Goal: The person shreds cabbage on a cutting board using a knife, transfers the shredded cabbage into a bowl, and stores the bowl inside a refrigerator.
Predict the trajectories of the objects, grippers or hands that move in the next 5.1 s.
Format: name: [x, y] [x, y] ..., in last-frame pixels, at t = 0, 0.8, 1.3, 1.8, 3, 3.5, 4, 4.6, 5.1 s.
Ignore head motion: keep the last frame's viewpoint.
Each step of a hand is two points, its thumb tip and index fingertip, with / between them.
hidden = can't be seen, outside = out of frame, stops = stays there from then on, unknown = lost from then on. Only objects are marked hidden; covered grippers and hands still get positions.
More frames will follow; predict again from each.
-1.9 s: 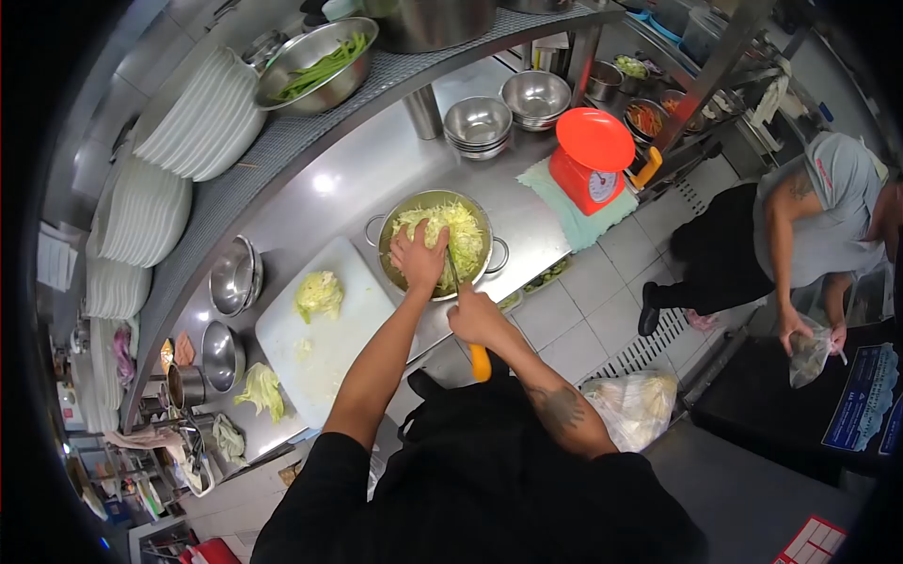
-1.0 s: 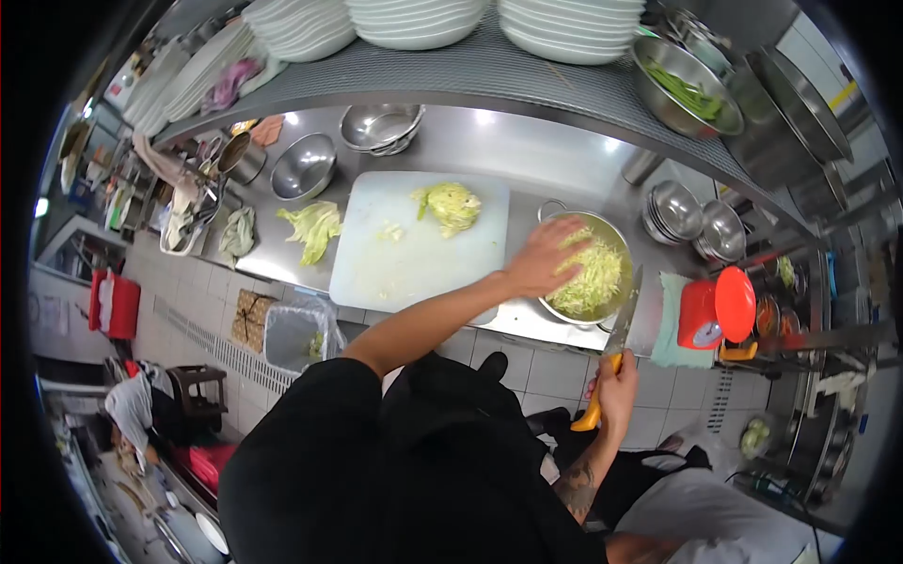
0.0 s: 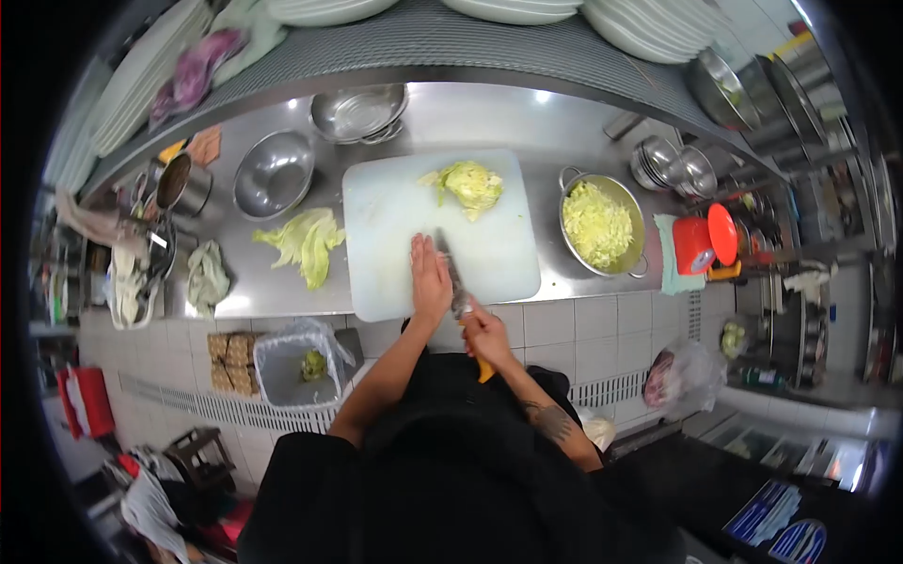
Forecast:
knife with orange handle: [460, 299] [640, 324] [614, 272] [542, 260] [511, 261] [534, 263] [490, 273] [492, 200] [543, 258]
cabbage chunk: [471, 186] [471, 186] [474, 192] [431, 244] [460, 229] [422, 212] [417, 234] [382, 196] [396, 183]
cabbage core piece: hidden hidden hidden hidden hidden [444, 189] [444, 189] [447, 197] [421, 248]
left hand: [441, 253]/[432, 234] [632, 221]/[639, 197] [475, 211]/[490, 167] [421, 264]/[444, 224] [462, 232]/[480, 211] [425, 203]/[409, 184] [421, 224]/[398, 226] [370, 189]/[372, 186] [362, 194]/[343, 187]
right hand: [466, 314]/[464, 293] [646, 341]/[644, 319] [622, 292]/[617, 268] [548, 285]/[546, 259] [540, 277]/[518, 255] [560, 283]/[545, 259] [505, 298]/[495, 264] [509, 225]/[497, 200] [550, 270]/[548, 250]

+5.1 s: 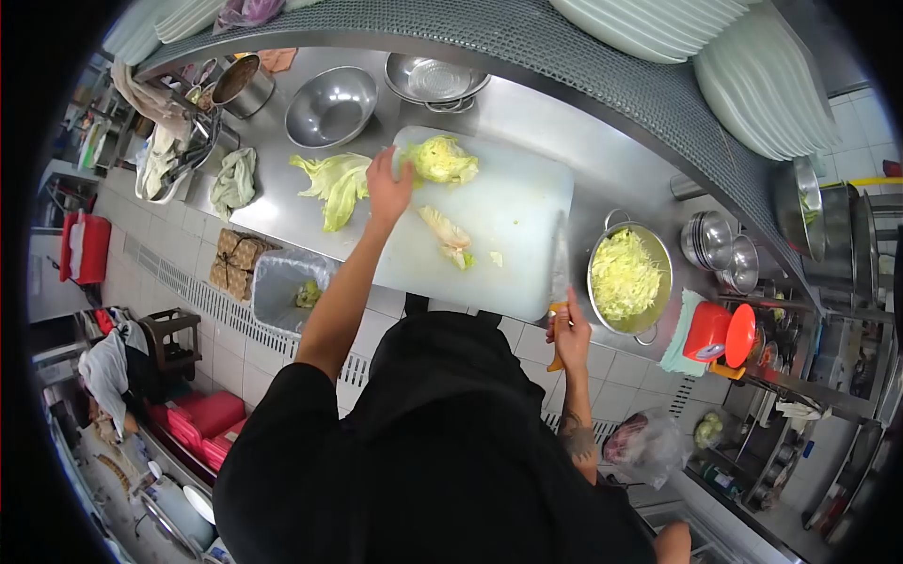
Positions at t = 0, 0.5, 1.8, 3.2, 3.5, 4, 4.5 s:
knife with orange handle: [559, 289] [467, 288] [528, 295] [486, 268] [481, 267] [473, 262] [467, 261]
small green cabbage leaf: [406, 159] [395, 173] [466, 232] [477, 244] stops
left hand: [408, 158]/[393, 144] [471, 228]/[455, 203] [459, 224]/[458, 219] [457, 253]/[470, 246] [454, 255]/[467, 246] [449, 254]/[463, 244] [442, 257]/[452, 249]
right hand: [561, 304]/[567, 283] [467, 293]/[473, 269] [531, 308]/[536, 297] [494, 293]/[498, 287] [490, 293]/[493, 287] [478, 290]/[483, 284] [470, 291]/[477, 284]

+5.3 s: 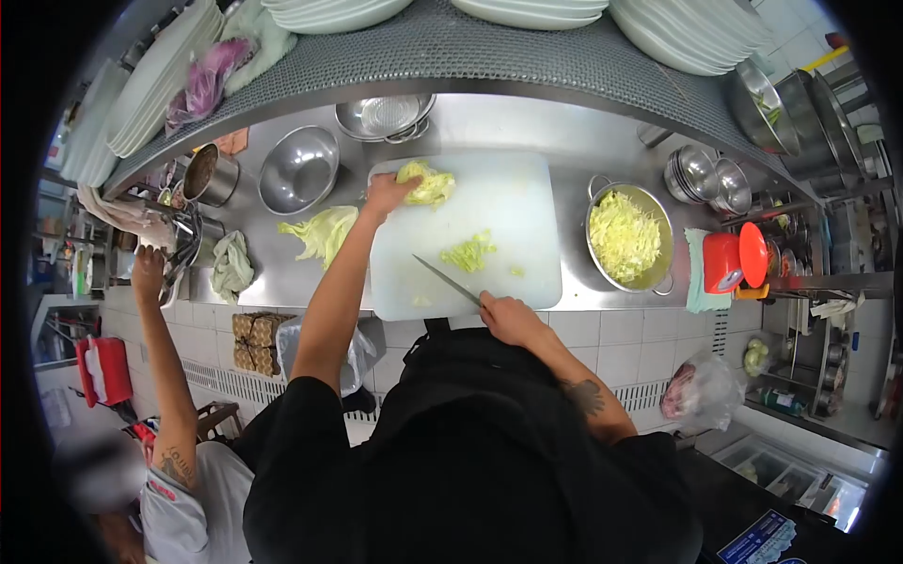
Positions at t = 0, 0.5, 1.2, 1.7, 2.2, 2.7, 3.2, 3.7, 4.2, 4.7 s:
knife with orange handle: [473, 298] [538, 283] [531, 287] [526, 288] [528, 288] [537, 289] [524, 284] [512, 287] [499, 269] [492, 263]
cabbage chunk: [425, 183] [454, 246] [442, 252] [426, 217] stops
small green cabbage leaf: [470, 252] [522, 235] stops
pale cabbage leaf: hidden hidden [458, 274] [455, 248] [456, 238] [496, 268] [484, 273] stops
left hand: [415, 176]/[395, 165] [433, 262]/[444, 246] [413, 288]/[434, 255] [411, 243]/[430, 211] [454, 268]/[481, 246] [489, 262]/[486, 250] [476, 267]/[489, 261] [471, 257]/[487, 254] [464, 261]/[483, 256] [461, 264]/[476, 258]
right hand: [486, 309]/[490, 300] [542, 299]/[548, 296] [533, 301]/[542, 298] [529, 301]/[538, 297] [533, 300]/[542, 297] [543, 304]/[550, 300] [527, 298]/[535, 294] [518, 313]/[525, 303] [507, 296]/[510, 288] [501, 290]/[505, 281]

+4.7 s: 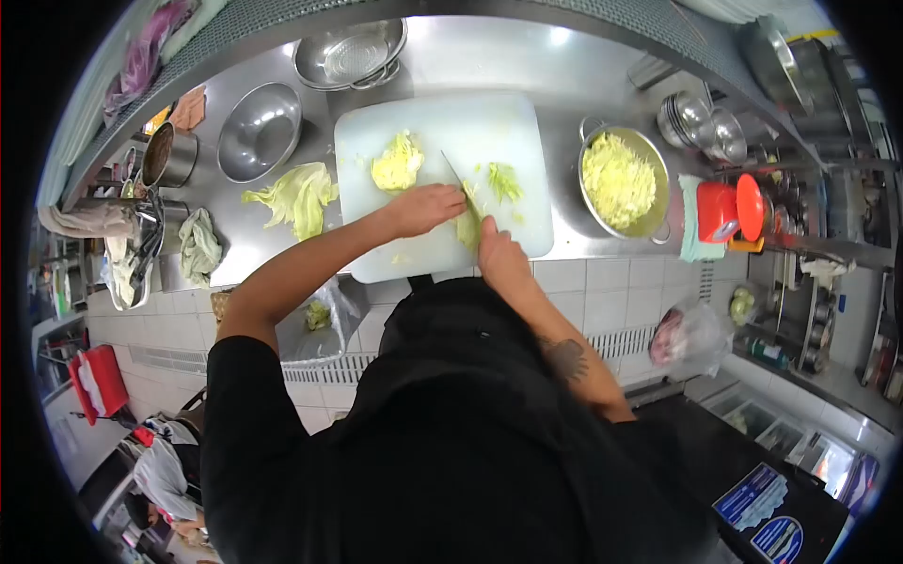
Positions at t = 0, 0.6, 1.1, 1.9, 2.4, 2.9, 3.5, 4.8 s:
knife with orange handle: [477, 211] [478, 219] [469, 219] [463, 221] [492, 222] [474, 222] [468, 219] [473, 252]
pale cabbage leaf: [467, 220] [471, 216] [470, 212] [466, 211] [465, 211] [478, 206] [475, 205] [477, 198]
left hand: [442, 214]/[459, 207] [442, 217]/[459, 205] [442, 219]/[456, 206] [440, 221]/[446, 212] [436, 215]/[455, 203] [444, 214]/[459, 205] [435, 211]/[453, 201] [414, 181]/[389, 147]
right hand: [489, 241]/[493, 231] [488, 249]/[490, 240] [480, 245]/[485, 236] [473, 248]/[478, 240] [498, 244]/[505, 236] [483, 242]/[488, 235] [477, 242]/[481, 237] [488, 270]/[493, 259]

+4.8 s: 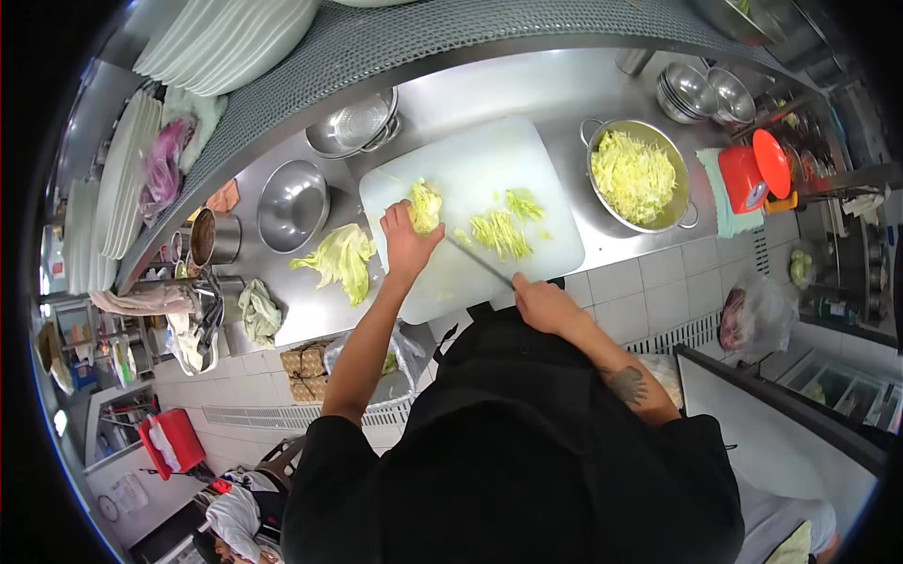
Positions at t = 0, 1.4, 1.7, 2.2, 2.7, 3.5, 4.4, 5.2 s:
knife with orange handle: [505, 279] [507, 248] [503, 252] [497, 243] [516, 262] [504, 267] [483, 258] [474, 263]
cabbage chunk: [422, 207] [482, 259] [480, 260] [477, 257] [475, 261] [472, 264] [467, 267] [457, 271]
left hand: [438, 225]/[407, 199] [487, 275]/[495, 239] [485, 274]/[488, 238] [478, 277]/[475, 241] [459, 259]/[477, 243] [453, 264]/[471, 249] [448, 267]/[463, 252] [434, 279]/[448, 259]
right hand: [522, 293]/[526, 281] [523, 267]/[525, 260] [518, 265]/[520, 258] [512, 263]/[513, 255] [538, 284]/[539, 276] [526, 291]/[526, 280] [502, 278]/[503, 269] [489, 284]/[489, 274]

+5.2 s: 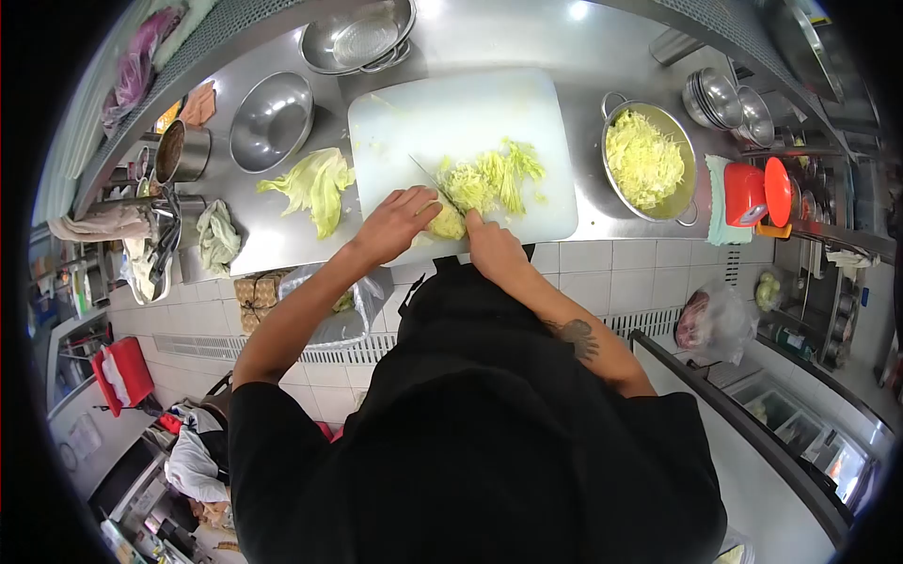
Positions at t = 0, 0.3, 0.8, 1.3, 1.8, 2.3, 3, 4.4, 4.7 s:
knife with orange handle: [461, 211] [475, 212] [473, 237] [457, 220] [471, 243] [471, 205] [466, 220] [439, 225] [462, 231]
cabbage chunk: [443, 217] [444, 215] [438, 220] [437, 221] [435, 221] [443, 208] [440, 209] [422, 220] [422, 222]
left hand: [418, 221]/[437, 203] [415, 227]/[441, 212] [415, 228]/[437, 210] [408, 228]/[432, 210] [406, 225]/[431, 207] [421, 217]/[434, 200] [417, 220]/[437, 206] [409, 236]/[419, 223] [408, 237]/[418, 223]
right hand: [474, 236]/[476, 226] [497, 239]/[497, 230] [494, 260]/[493, 251] [470, 238]/[473, 228] [486, 265]/[491, 255] [484, 217]/[487, 208] [480, 238]/[484, 228] [457, 242]/[457, 234] [475, 253]/[478, 241]

